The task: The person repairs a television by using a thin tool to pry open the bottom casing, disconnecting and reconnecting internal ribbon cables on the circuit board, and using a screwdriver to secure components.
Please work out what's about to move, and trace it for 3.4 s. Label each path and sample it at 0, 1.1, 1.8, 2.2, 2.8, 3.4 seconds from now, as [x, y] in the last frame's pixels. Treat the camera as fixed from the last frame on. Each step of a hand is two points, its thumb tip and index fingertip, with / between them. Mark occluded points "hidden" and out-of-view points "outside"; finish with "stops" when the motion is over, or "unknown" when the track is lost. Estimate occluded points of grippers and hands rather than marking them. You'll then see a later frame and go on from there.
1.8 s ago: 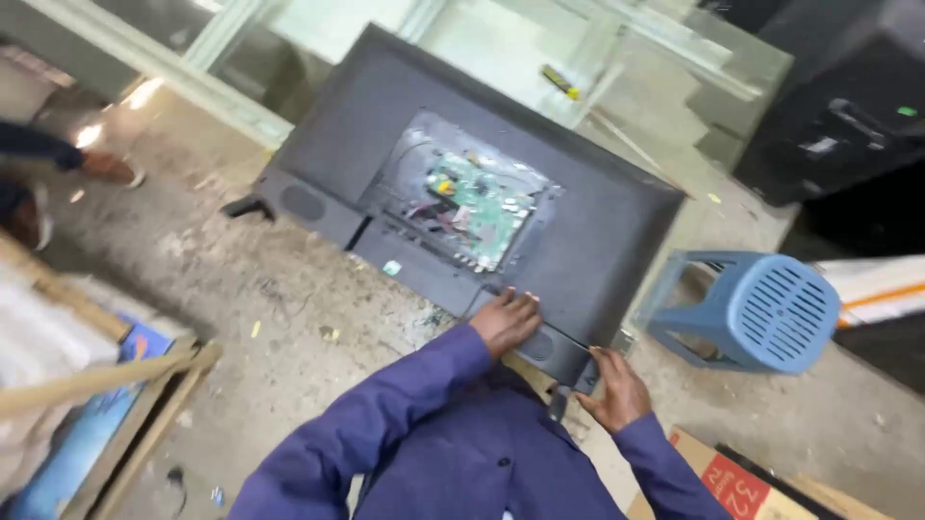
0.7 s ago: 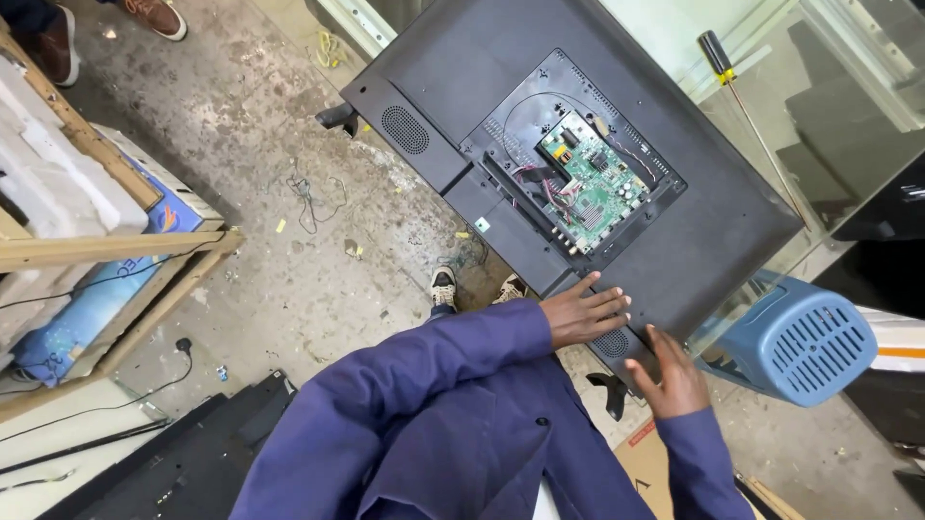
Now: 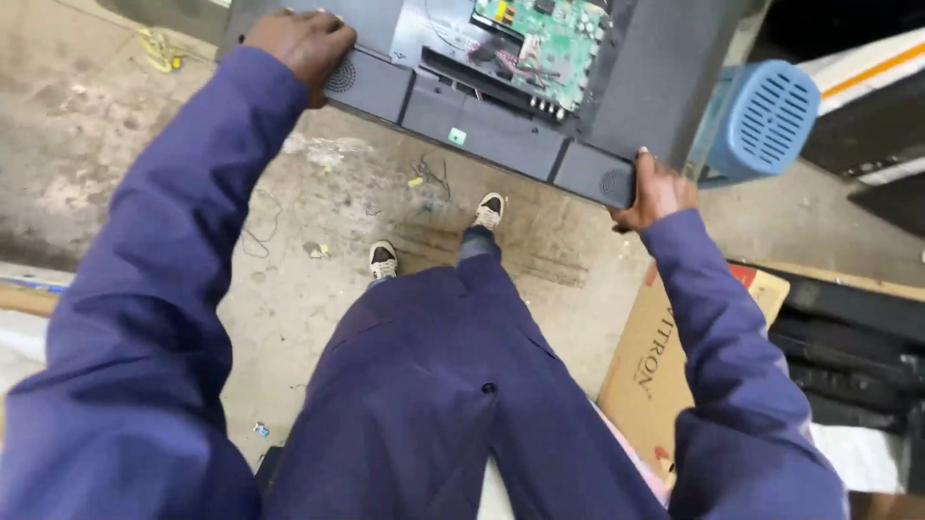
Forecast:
short black speaker cover with foot: [354, 82] [354, 65] [342, 19] outside outside [262, 10]
long black speaker cover with green sticker: [564, 163] [563, 159] [568, 130] [561, 136] [561, 136] hidden
left hand: [320, 89]/[343, 43] [317, 92]/[348, 28] [311, 61]/outside [203, 6]/outside [216, 71]/[217, 71] [206, 70]/[202, 69]
right hand: [612, 212]/[644, 154] [617, 200]/[636, 138] [527, 85]/[542, 39] [407, 4]/outside [283, 39]/outside [288, 59]/outside

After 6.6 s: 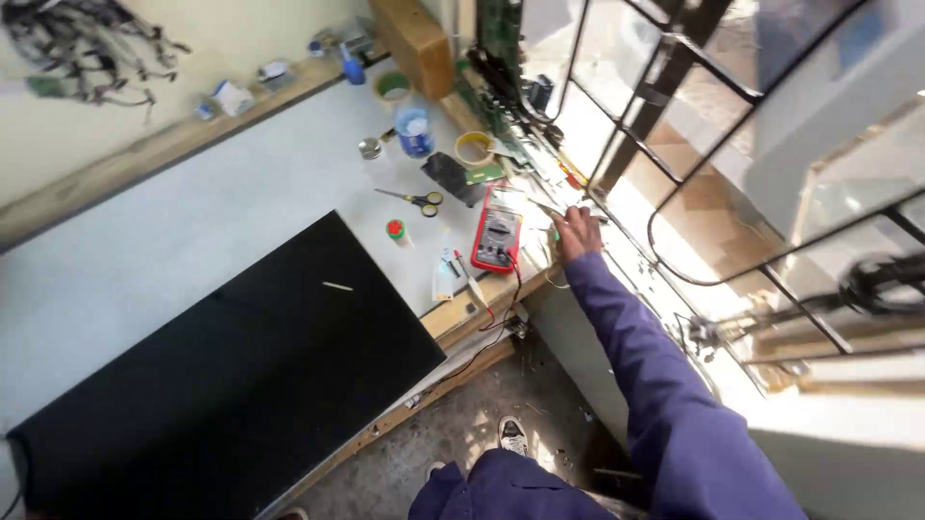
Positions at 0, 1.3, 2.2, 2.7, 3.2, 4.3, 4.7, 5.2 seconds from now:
right hand: [555, 237]/[554, 223] outside outside outside outside outside outside outside

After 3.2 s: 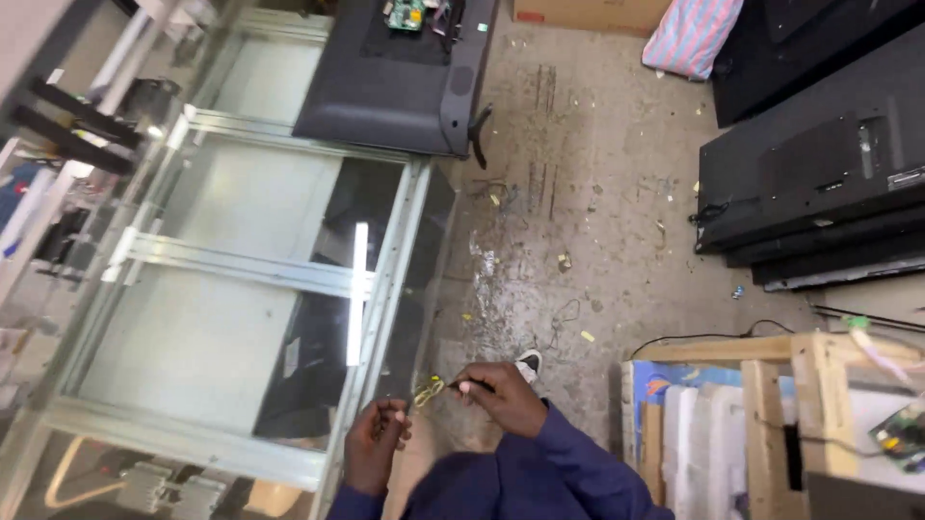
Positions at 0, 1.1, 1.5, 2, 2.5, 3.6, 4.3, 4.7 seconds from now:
thin metal pry blade: [457, 386] hidden hidden hidden hidden [500, 78] [498, 79] [516, 60]
left hand: [399, 419]/[402, 416] [491, 116]/[453, 112] [487, 147]/[476, 135] [489, 149]/[479, 137] [489, 149]/[479, 139] [481, 139]/[480, 132] stops
right hand: [455, 393]/[451, 405] [519, 69]/[515, 71] [500, 97]/[502, 97] [494, 110]/[495, 111] [496, 110]/[494, 114] [503, 72]/[501, 74] [499, 73]/[500, 76] [516, 56]/[518, 57]

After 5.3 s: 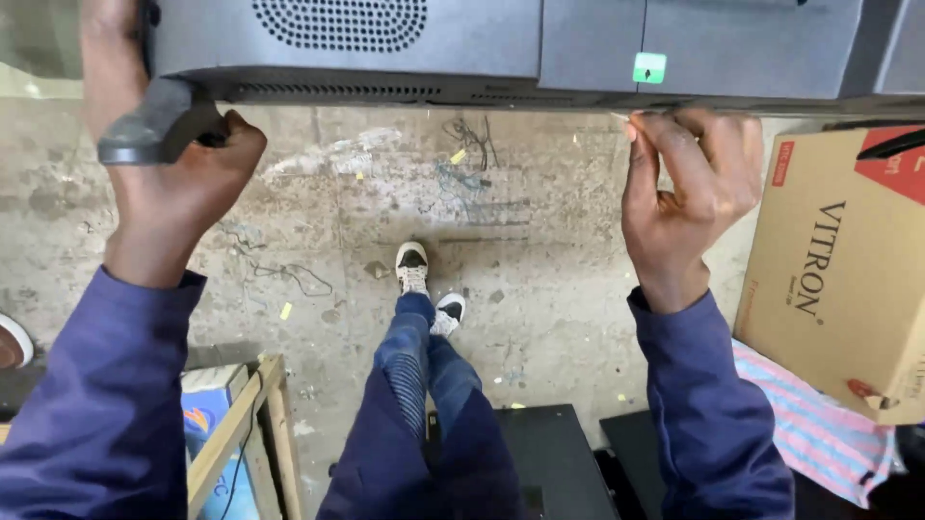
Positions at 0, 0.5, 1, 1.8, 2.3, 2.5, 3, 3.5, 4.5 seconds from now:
thin metal pry blade: [624, 118] [620, 116] [650, 148] [792, 125] [806, 128] [808, 124] [812, 123] [810, 125] outside
long black speaker cover with green sticker: [817, 55] [817, 55] [817, 55] [817, 55] [817, 55] [817, 55] [817, 55] [817, 55] [747, 72]
left hand: [226, 119]/outside [225, 130]/outside [244, 128]/[183, 2] [591, 180]/[643, 133] [716, 113]/outside [726, 99]/outside [720, 126]/outside [742, 85]/outside [723, 127]/outside
right hand: [639, 127]/[633, 127] [632, 118]/[635, 120] [658, 149]/[660, 149] [822, 125]/[808, 128] [824, 130]/[811, 130] [827, 128]/[814, 131] [843, 121]/[823, 128] [829, 124]/[815, 130] outside

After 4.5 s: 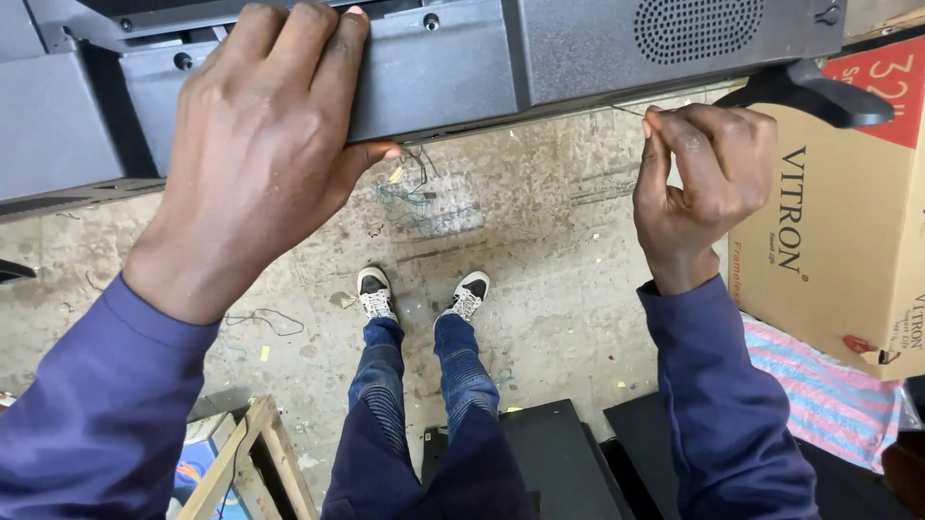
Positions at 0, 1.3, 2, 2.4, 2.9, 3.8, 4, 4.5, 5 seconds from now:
thin metal pry blade: [633, 113] [634, 121] [749, 156] [654, 153] [670, 112] [664, 102] [669, 97] [657, 99] [672, 90]
long black speaker cover with green sticker: [538, 55] [533, 51] [582, 57] [596, 44] [621, 37] [629, 27] stops
left hand: [392, 156]/[350, 11] [402, 153]/[355, 12] [684, 115]/outside [704, 62]/outside [725, 53]/outside [726, 45]/outside [725, 45]/outside [734, 45]/outside [735, 43]/outside
right hand: [659, 107]/[652, 114] [652, 121]/[653, 124] [804, 153]/[798, 151] [698, 134]/[679, 139] [723, 92]/[740, 102] [717, 93]/[713, 86] [722, 90]/[723, 80] [729, 83]/[713, 85] [710, 93]/[714, 82]

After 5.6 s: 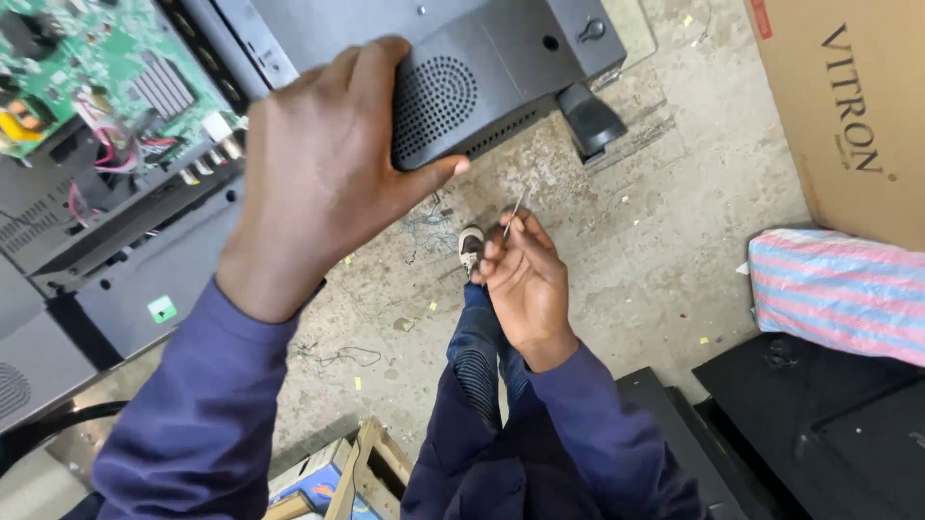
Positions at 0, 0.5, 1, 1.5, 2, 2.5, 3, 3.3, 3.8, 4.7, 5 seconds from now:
thin metal pry blade: [515, 214] [607, 364] outside outside outside stops
short black speaker cover with foot: [51, 361] [51, 361] [51, 361] [51, 361] [76, 362] [63, 372] [1, 432] outside outside outside outside
long black speaker cover with green sticker: [387, 152] [227, 231] [227, 231] [227, 231] [289, 197] [299, 209] [244, 277] [219, 319] [72, 171] [232, 237] [186, 210]
left hand: [472, 154]/[400, 56] [417, 335]/[300, 187] [276, 504]/[265, 471] outside outside outside outside outside outside outside outside
right hand: [514, 227]/[508, 222] [603, 382]/[588, 386] outside outside [431, 209]/[315, 90] [423, 216]/[335, 116] [381, 283]/[271, 180] [354, 326]/[242, 233] [257, 140]/outside [391, 234]/[245, 104] [349, 194]/[205, 69]

